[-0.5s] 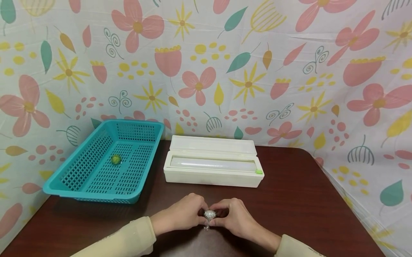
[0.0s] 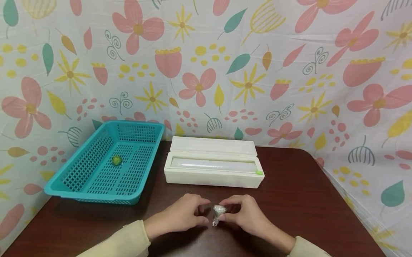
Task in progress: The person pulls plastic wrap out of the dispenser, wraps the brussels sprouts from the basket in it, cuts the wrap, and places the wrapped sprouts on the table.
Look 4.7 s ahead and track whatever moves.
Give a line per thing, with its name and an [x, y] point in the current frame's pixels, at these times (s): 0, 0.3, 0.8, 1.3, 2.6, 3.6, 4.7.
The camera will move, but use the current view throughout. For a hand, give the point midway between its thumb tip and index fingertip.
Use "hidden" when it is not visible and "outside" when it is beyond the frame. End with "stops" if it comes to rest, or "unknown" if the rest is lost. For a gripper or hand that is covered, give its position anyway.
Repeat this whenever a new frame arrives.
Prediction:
plastic-wrapped brussels sprout: [219, 211] [246, 201] [282, 198] [287, 200] stops
left hand: [217, 214] [210, 205] [204, 201] [202, 200] [188, 166] [185, 164] [183, 159]
right hand: [226, 212] [253, 201] [290, 200] [294, 201] [274, 174] [257, 172] [257, 172]

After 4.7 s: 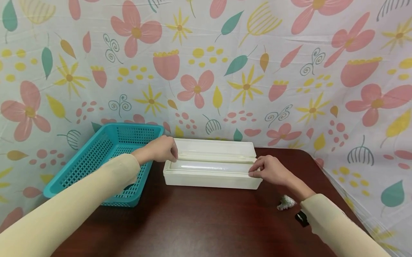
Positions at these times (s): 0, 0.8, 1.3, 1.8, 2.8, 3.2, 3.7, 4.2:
clear plastic wrap sheet: [212, 166] [213, 162] [213, 161] [213, 160] [213, 156] [214, 155] [214, 153] [215, 150]
left hand: [182, 160] [182, 158] [182, 158] [182, 157] [182, 153] [181, 151] [180, 148] [180, 143]
right hand: [256, 173] [257, 162] [258, 162] [258, 159] [259, 153] [260, 151] [261, 149] [264, 146]

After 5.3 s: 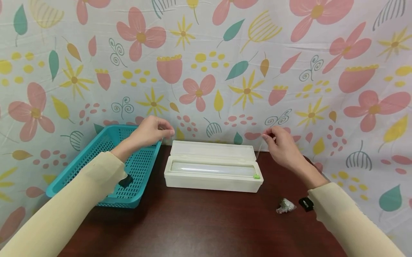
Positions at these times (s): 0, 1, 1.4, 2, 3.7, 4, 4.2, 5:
clear plastic wrap sheet: [216, 146] [218, 138] [219, 135] [220, 141] [215, 217] stops
left hand: [180, 134] [178, 118] [176, 113] [169, 122] outside [165, 256] stops
right hand: [270, 136] [278, 120] [283, 117] [297, 129] unknown

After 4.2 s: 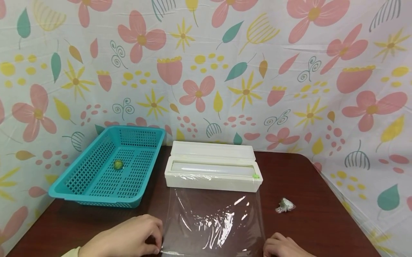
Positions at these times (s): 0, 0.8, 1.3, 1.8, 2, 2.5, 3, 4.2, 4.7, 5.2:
left hand: [166, 252] [167, 254] [165, 248] [184, 226] [185, 224] [180, 218] [139, 154] [127, 161] [129, 163] [130, 165]
right hand: outside outside outside [270, 239] [270, 215] [268, 195] [256, 208] [265, 233] [269, 235] [268, 236]

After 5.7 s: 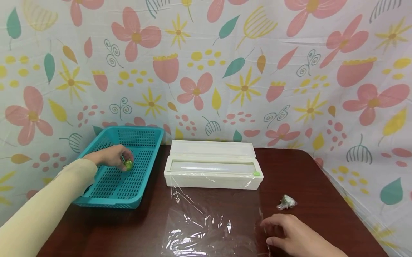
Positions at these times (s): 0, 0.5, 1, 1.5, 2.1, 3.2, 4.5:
green brussels sprout: [128, 165] [132, 159] [139, 154] [142, 152] [167, 162] [212, 237] [214, 235]
left hand: [136, 165] [140, 161] [147, 155] [151, 154] [174, 163] [220, 241] [208, 238]
right hand: [270, 235] [271, 235] [270, 235] [270, 236] [268, 241] [265, 242] [267, 255]

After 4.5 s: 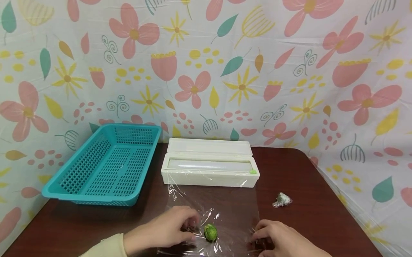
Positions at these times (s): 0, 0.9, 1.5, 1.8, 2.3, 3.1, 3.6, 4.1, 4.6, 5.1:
left hand: [204, 235] [170, 254] [169, 249] [169, 244] [172, 233] [174, 230] [175, 227] [197, 230] [214, 238] [214, 237]
right hand: [262, 251] [269, 256] [270, 255] [269, 249] [267, 238] [263, 233] [263, 233] [248, 236] [225, 238] [222, 236]

